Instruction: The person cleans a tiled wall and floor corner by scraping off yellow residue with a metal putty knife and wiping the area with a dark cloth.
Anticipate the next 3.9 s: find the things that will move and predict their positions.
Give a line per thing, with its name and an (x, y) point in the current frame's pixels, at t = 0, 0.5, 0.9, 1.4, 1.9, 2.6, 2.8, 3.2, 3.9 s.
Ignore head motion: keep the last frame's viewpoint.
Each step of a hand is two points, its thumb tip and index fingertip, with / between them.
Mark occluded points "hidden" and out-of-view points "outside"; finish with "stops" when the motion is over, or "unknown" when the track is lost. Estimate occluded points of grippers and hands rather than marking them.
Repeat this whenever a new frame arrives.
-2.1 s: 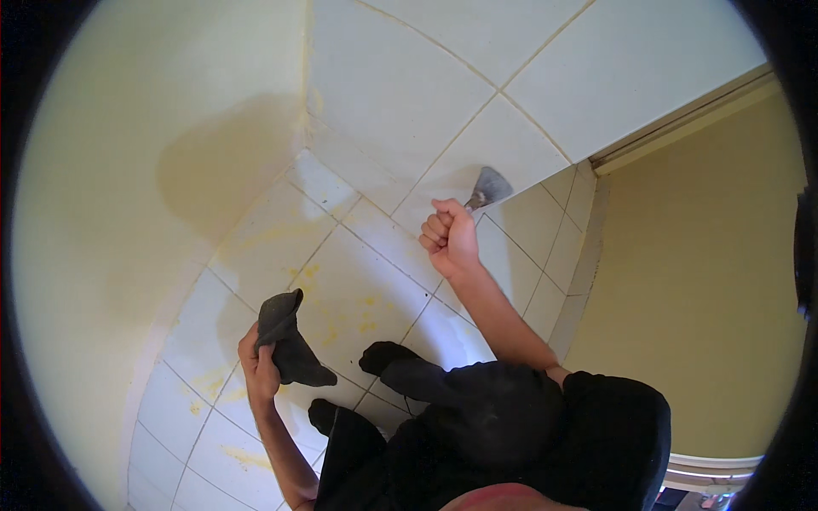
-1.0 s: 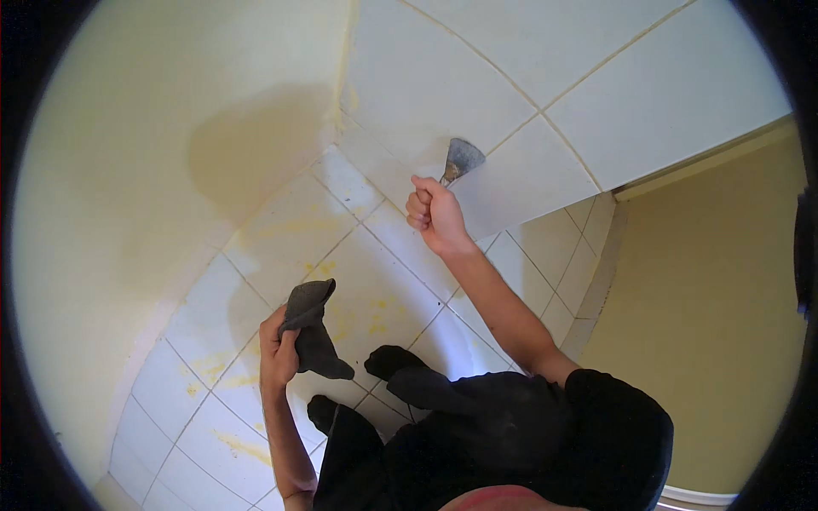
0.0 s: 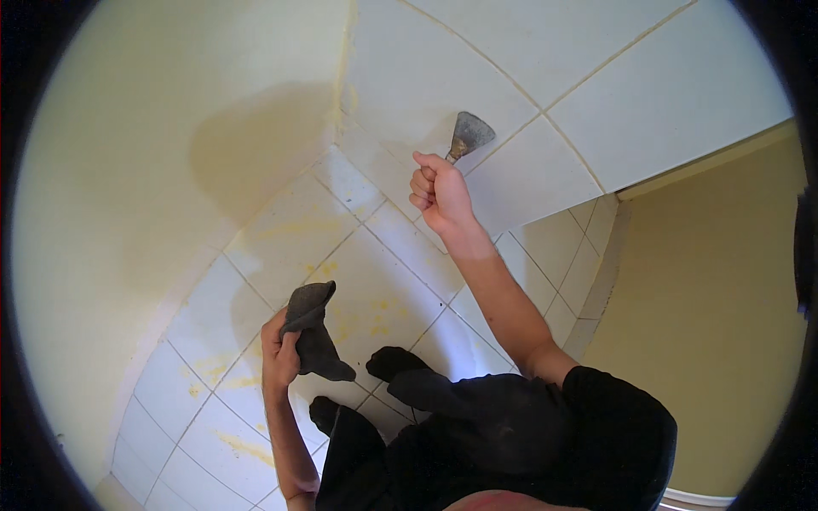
metal putty knife: (459, 147) (457, 150) (459, 145) (452, 147) (454, 143) (450, 140) (449, 140) (452, 140) (441, 162)
right hand: (417, 153)/(444, 180) (416, 157)/(444, 181) (415, 155)/(447, 180) (412, 159)/(443, 181) (412, 159)/(444, 177) (408, 161)/(444, 179) (407, 159)/(443, 178) (411, 165)/(448, 180) (405, 182)/(440, 196)

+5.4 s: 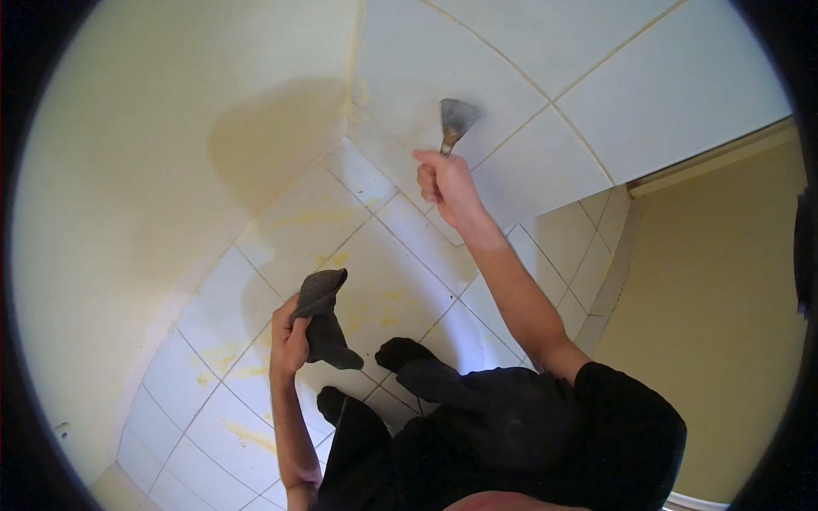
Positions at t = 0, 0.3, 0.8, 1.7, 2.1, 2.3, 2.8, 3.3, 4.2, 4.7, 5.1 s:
metal putty knife: (451, 134) (367, 219) (337, 265) (381, 203) (370, 209) (376, 182) (388, 73) (379, 75) (370, 69) stops
dark gray cloth: (323, 319) (319, 301) (306, 323) (309, 328) (341, 340) (341, 333) (343, 334) (343, 323) (330, 320) (322, 328) (327, 322)
left hand: (304, 309)/(315, 294) (293, 282)/(311, 275) (284, 290)/(310, 285) (311, 336)/(305, 317) (331, 340)/(337, 323) (334, 335)/(337, 321) (333, 332)/(339, 319) (334, 322)/(341, 309) (323, 320)/(328, 308) stops
right hand: (417, 157)/(443, 177) (378, 238)/(380, 237) (377, 261)/(357, 246) (406, 224)/(409, 220) (381, 224)/(395, 229) (383, 198)/(396, 200) (379, 90)/(379, 99) (373, 81)/(370, 98) (369, 72)/(363, 89) stops

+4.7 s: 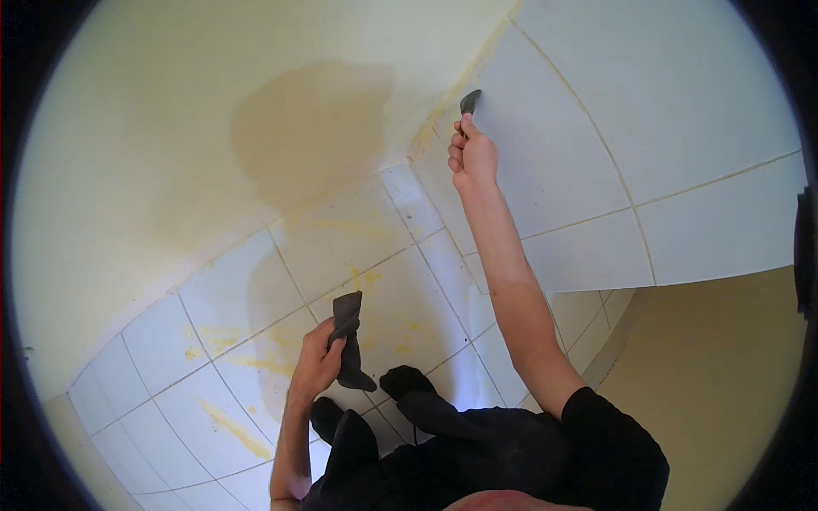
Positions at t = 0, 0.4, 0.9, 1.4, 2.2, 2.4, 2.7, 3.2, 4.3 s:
right hand: (466, 114)/(458, 127) (464, 110)/(455, 123) (466, 108)/(457, 120) (468, 103)/(461, 116) (468, 102)/(461, 115) (468, 101)/(461, 113) (467, 98)/(463, 111) (465, 98)/(460, 111) (473, 98)/(470, 108)

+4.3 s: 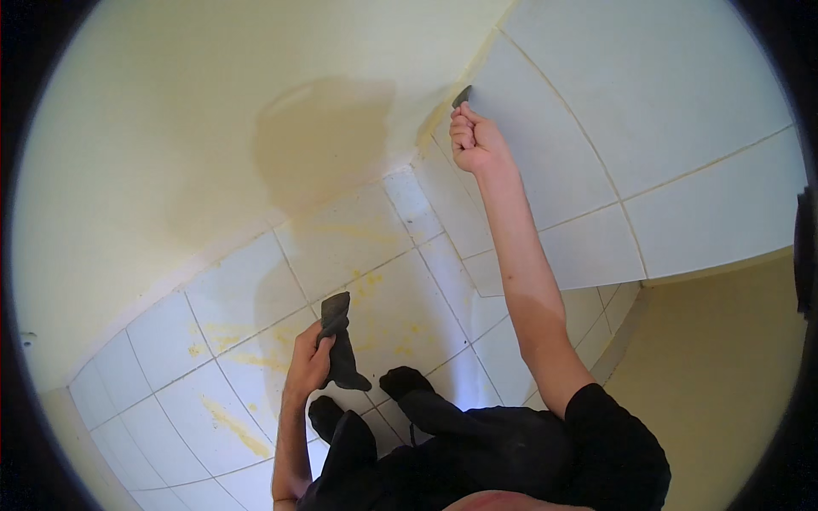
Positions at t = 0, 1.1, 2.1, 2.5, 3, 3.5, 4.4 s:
metal putty knife: (461, 100) (472, 103) (475, 95) (477, 96) (454, 223) (444, 273) (423, 280)
dark gray cloth: (339, 340) (336, 339) (338, 333) (330, 336) (299, 338) (234, 374) (232, 482)
left hand: (330, 335)/(337, 325) (327, 334)/(335, 326) (328, 326)/(337, 319) (322, 331)/(329, 325) (277, 327)/(285, 316) (209, 372)/(213, 349) (212, 488)/(204, 468)
right hand: (465, 103)/(461, 113) (473, 104)/(464, 108) (475, 95)/(468, 96) (480, 99)/(472, 103) (454, 234)/(446, 239) (445, 285)/(449, 276) (429, 286)/(427, 285)

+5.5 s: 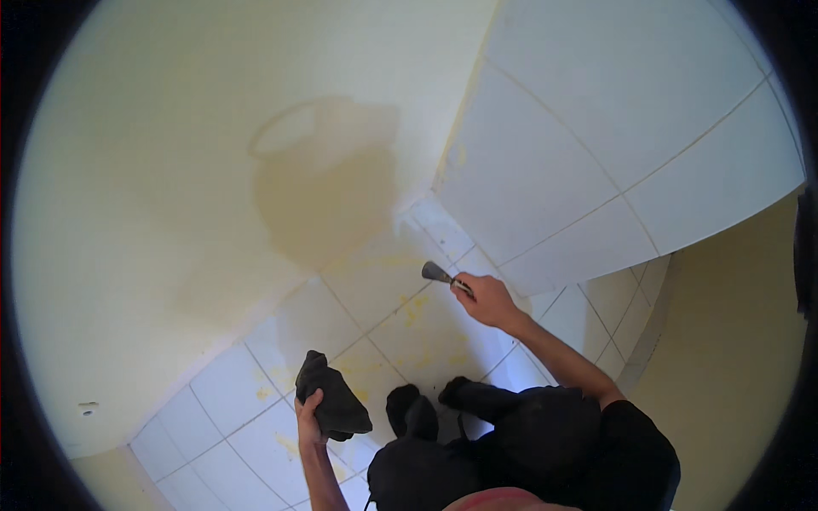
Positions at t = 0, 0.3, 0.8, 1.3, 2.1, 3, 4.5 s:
metal putty knife: (446, 278) (467, 315) (538, 433) (531, 286) outside outside outside
dark gray cloth: (330, 397) (340, 390) hidden (446, 40) (311, 65) (308, 64) (302, 69)
left hand: (318, 395)/(315, 375) (330, 386)/(327, 357) unknown
right hand: (454, 293)/(456, 290) (480, 330)/(481, 324) (550, 457)/(548, 441) (548, 291)/(533, 285) outside outside outside

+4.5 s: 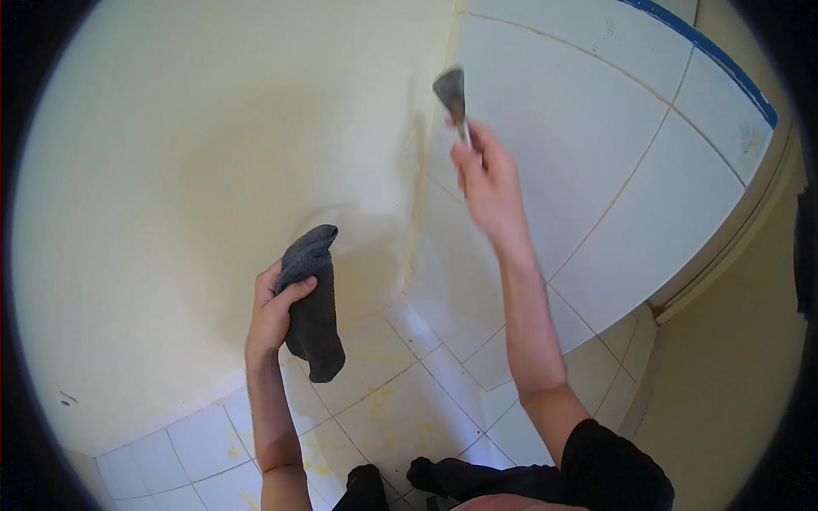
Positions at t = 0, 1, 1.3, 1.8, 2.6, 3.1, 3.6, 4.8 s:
metal putty knife: (456, 110) (487, 15) (483, 14) (484, 16) (481, 19) (477, 23) (422, 256) (425, 275)
dark gray cloth: (311, 301) (315, 304) (313, 303) (314, 303) (311, 302) (309, 306) (313, 309) (309, 333)
left hand: (312, 280)/(317, 262) (315, 281)/(321, 261) (311, 280)/(316, 260) (312, 280)/(318, 258) (308, 280)/(313, 258) (305, 282)/(310, 260) (316, 292)/(323, 279) (311, 314)/(314, 304)
right hand: (456, 150)/(446, 137) (475, 27)/(469, 36) (474, 26)/(469, 36) (475, 28)/(468, 36) (472, 31)/(467, 31) (466, 43)/(456, 48) (422, 271)/(419, 279) (427, 286)/(420, 293)

